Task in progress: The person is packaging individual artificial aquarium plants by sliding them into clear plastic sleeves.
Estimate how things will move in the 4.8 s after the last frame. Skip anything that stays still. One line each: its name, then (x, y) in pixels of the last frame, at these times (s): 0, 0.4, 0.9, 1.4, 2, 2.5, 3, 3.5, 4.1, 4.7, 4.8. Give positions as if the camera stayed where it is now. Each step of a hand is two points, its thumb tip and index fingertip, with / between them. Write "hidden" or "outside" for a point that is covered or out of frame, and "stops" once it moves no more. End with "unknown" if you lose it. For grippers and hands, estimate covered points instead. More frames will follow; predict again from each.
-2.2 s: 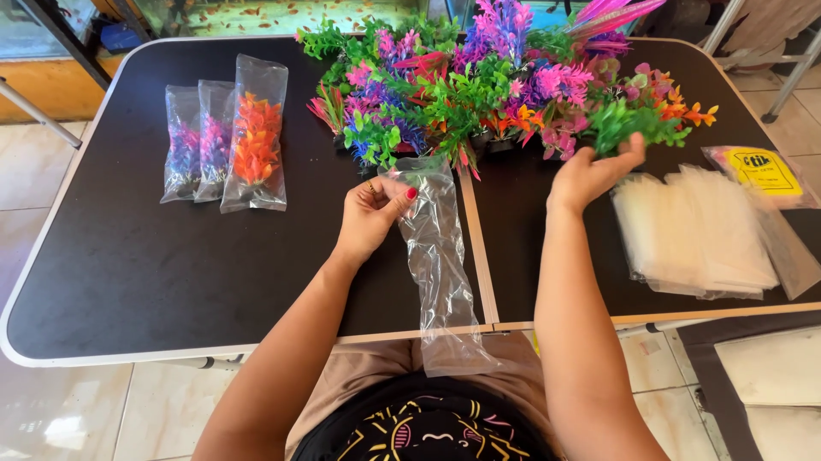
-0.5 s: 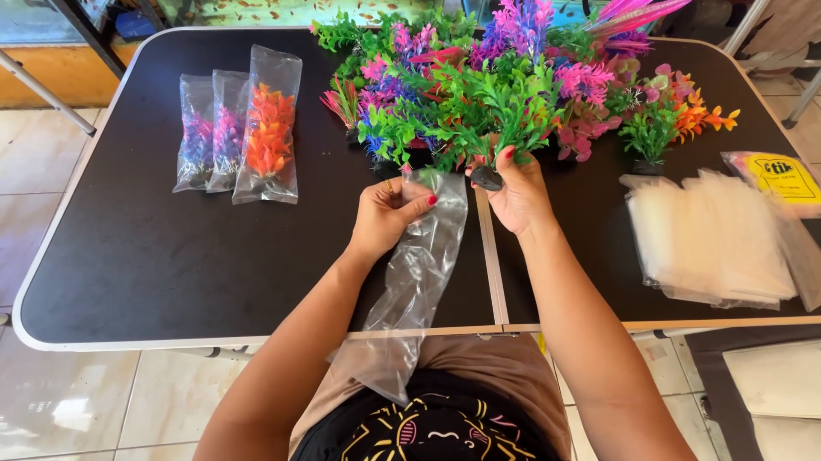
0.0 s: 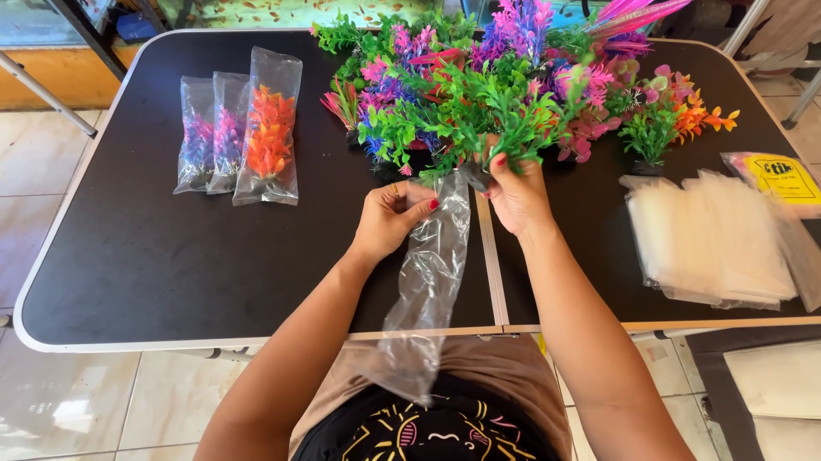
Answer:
clear plastic sleeve: (426, 284) (420, 294) (427, 293) (419, 292) (413, 295) (426, 301) (442, 292) (443, 299) (422, 312) stops
green artificial plant: (511, 125) (525, 134) (507, 136) (485, 137) (443, 160) (435, 152) (419, 141) (423, 145) (428, 148) (415, 145) (419, 144)
left hand: (442, 203)/(436, 200) (445, 209)/(428, 206) (442, 207)/(426, 202) (442, 206)/(429, 200) (436, 208)/(430, 200) (440, 198)/(426, 184) (435, 190)/(422, 179) (433, 188)/(417, 169) (418, 187)/(420, 192) stops
right hand: (496, 152)/(482, 138) (483, 158)/(489, 132) (466, 173)/(473, 148) (456, 183)/(461, 150) (449, 192)/(454, 176) (446, 187)/(445, 159) (427, 194)/(425, 187) (436, 189)/(443, 196) (439, 187)/(441, 183) (444, 179)/(450, 194) (441, 181)/(449, 197)

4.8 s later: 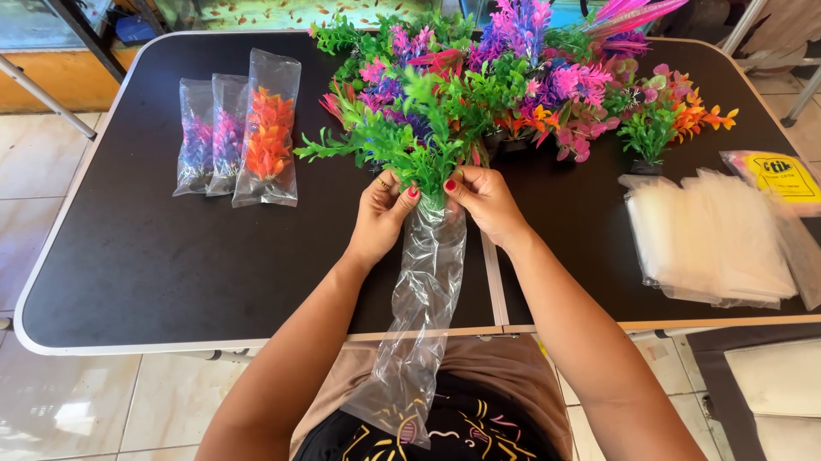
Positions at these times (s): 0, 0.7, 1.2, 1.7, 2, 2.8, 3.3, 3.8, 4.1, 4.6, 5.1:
clear plastic sleeve: (418, 315) (392, 311) (421, 318) (446, 308) (421, 310) (434, 306) (439, 306) (454, 292) (442, 298) (438, 307) (444, 299)
green artificial plant: (417, 143) (396, 146) (413, 144) (418, 141) (420, 139) (401, 142) (416, 147) (425, 142) (419, 143) (413, 157) (410, 154)
left hand: (419, 187)/(414, 190) (397, 179)/(398, 188) (402, 186)/(413, 187) (422, 185)/(423, 179) (406, 181)/(408, 180) (430, 195)/(424, 186) (419, 191)/(394, 174) (425, 193)/(420, 185) (415, 190)/(407, 189) (414, 191)/(413, 194) (419, 190)/(411, 183)
right hand: (439, 180)/(447, 196) (430, 206)/(432, 190) (435, 188)/(433, 204) (447, 179)/(440, 182) (449, 174)/(440, 178) (432, 201)/(434, 191) (439, 184)/(440, 195) (445, 174)/(441, 177) (442, 179)/(444, 176) (451, 176)/(457, 186) (454, 174)/(461, 173)

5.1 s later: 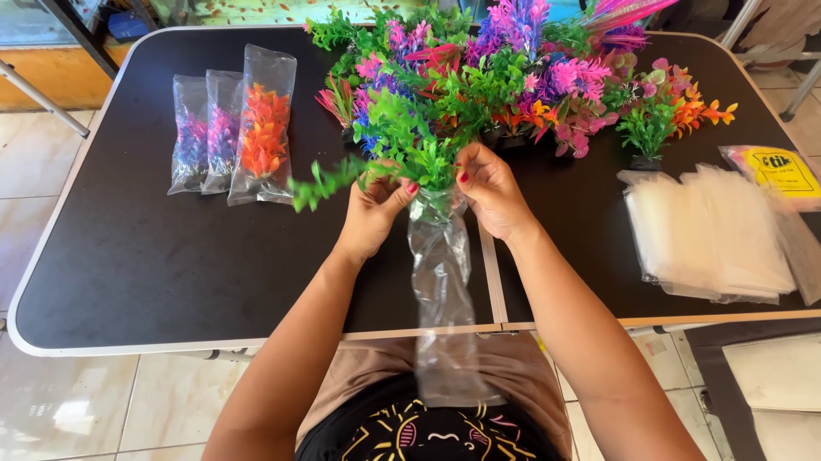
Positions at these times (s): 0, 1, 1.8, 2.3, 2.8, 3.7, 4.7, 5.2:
clear plastic sleeve: (443, 297) (432, 298) (455, 297) (431, 296) (424, 296) (411, 257) stops
green artificial plant: (408, 151) (412, 154) (420, 163) (420, 168) (422, 183) (442, 160) (450, 170) (456, 175)
left hand: (417, 187)/(409, 180) (411, 179)/(412, 189) (426, 193)/(419, 185) (405, 177)/(403, 179) (407, 175)/(405, 180) (447, 220)/(439, 198) (442, 223)/(439, 191) (443, 245)/(439, 199)
right hand: (453, 171)/(459, 170) (441, 179)/(444, 186) (453, 168)/(452, 176) (452, 171)/(452, 180) (435, 190)/(434, 191) (457, 161)/(463, 159) (476, 162)/(480, 135) (476, 159)/(482, 126)

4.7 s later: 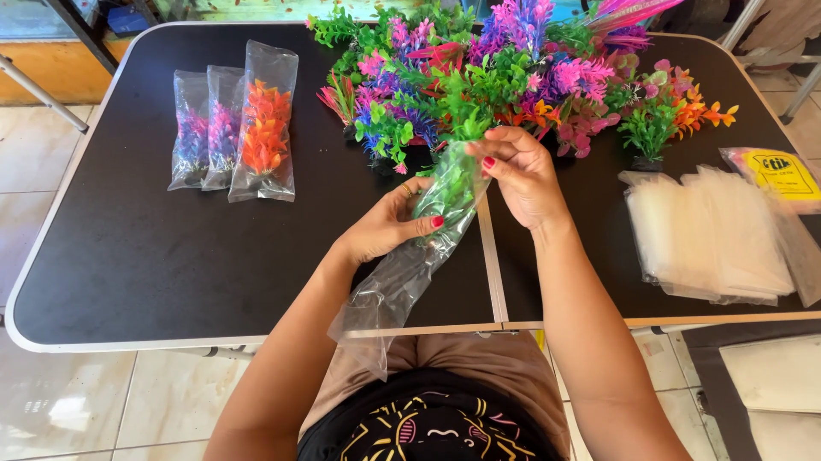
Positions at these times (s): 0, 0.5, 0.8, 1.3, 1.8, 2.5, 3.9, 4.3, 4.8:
clear plastic sleeve: (410, 259) (414, 260) (418, 254) (419, 264) (419, 267) (425, 261) (437, 285) (430, 287) (408, 286)
green artificial plant: (455, 169) (461, 174) (463, 174) (459, 180) (446, 187) (437, 191) (434, 213) (430, 225) (418, 239)
left hand: (447, 221)/(444, 190) (447, 244)/(444, 198) (445, 239)/(442, 203) (454, 239)/(455, 212) (451, 218)/(444, 195) (446, 214)/(428, 187) (414, 173)/(412, 175) (421, 183)/(407, 165) (416, 173)/(415, 156)
right hand: (482, 160)/(486, 134) (482, 158)/(487, 125) (504, 134)/(512, 114) (481, 156)/(486, 137) (474, 158)/(466, 155) (464, 166)/(468, 153) (460, 165)/(461, 168) (459, 172)/(456, 169) (439, 179)/(435, 177)

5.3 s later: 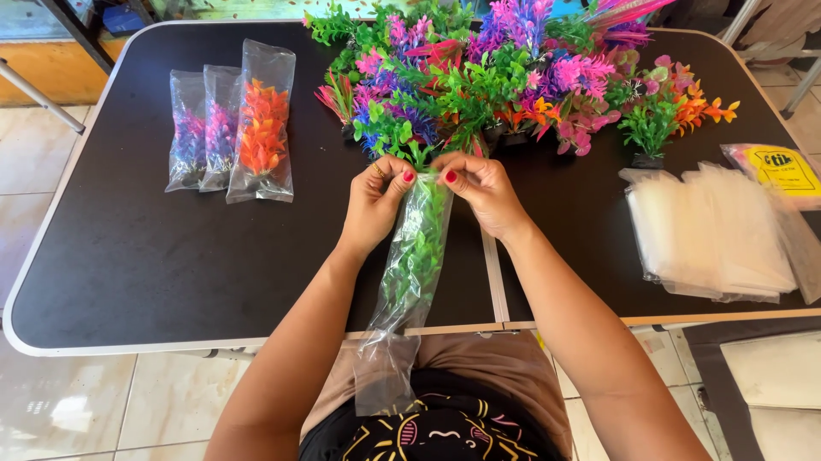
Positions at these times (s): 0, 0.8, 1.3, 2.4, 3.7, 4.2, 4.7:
clear plastic sleeve: (405, 292) (411, 292) (411, 289) (456, 248) (396, 147) (459, 108) (485, 123)
green artificial plant: (414, 250) (418, 260) (411, 287) (453, 258) (407, 169) (451, 133) (464, 164)
left hand: (414, 170)/(416, 179) (417, 173)/(422, 181) (416, 168)/(417, 160) (472, 269)/(472, 249) (433, 191)/(421, 171) (441, 212)/(428, 166) (455, 248)/(441, 213)
right hand: (441, 173)/(437, 181) (447, 164)/(442, 174) (451, 162)/(448, 172) (527, 124)/(524, 126) (450, 193)/(432, 179) (443, 184)/(444, 169) (465, 169)/(465, 161)

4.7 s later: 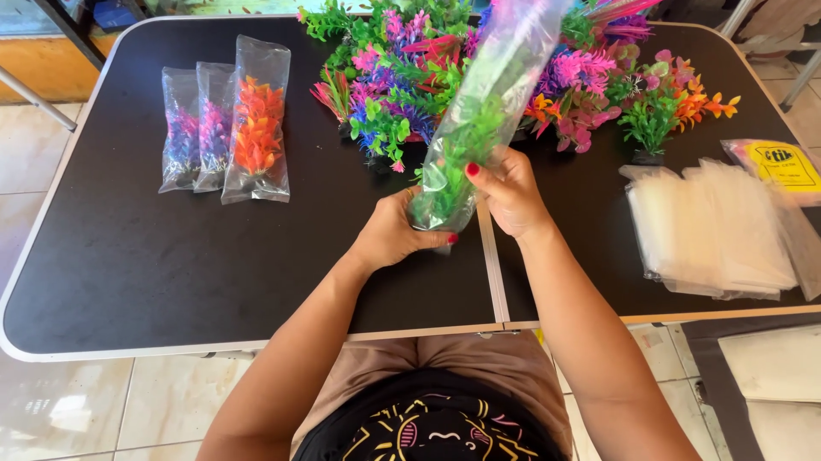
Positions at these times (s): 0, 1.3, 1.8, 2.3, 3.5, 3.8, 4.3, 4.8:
clear plastic sleeve: (485, 118) (487, 185) (479, 209) (481, 203) (480, 172) (480, 192) stops
green artificial plant: (464, 160) (465, 200) (465, 221) (460, 216) (459, 196) (458, 208) stops
left hand: (455, 245)/(441, 210) (434, 268)/(433, 252) (431, 284)/(428, 266) (425, 282)/(422, 264) (435, 274)/(431, 250) (424, 281)/(420, 262) (417, 267)/(414, 248) (411, 270)/(412, 248)
right hand: (465, 165)/(465, 157) (595, 107)/(591, 101) (579, 102)/(571, 117) (583, 104)/(572, 101) (506, 130)/(505, 124) (578, 107)/(557, 102) (596, 104)/(571, 101) (577, 106)/(574, 109)

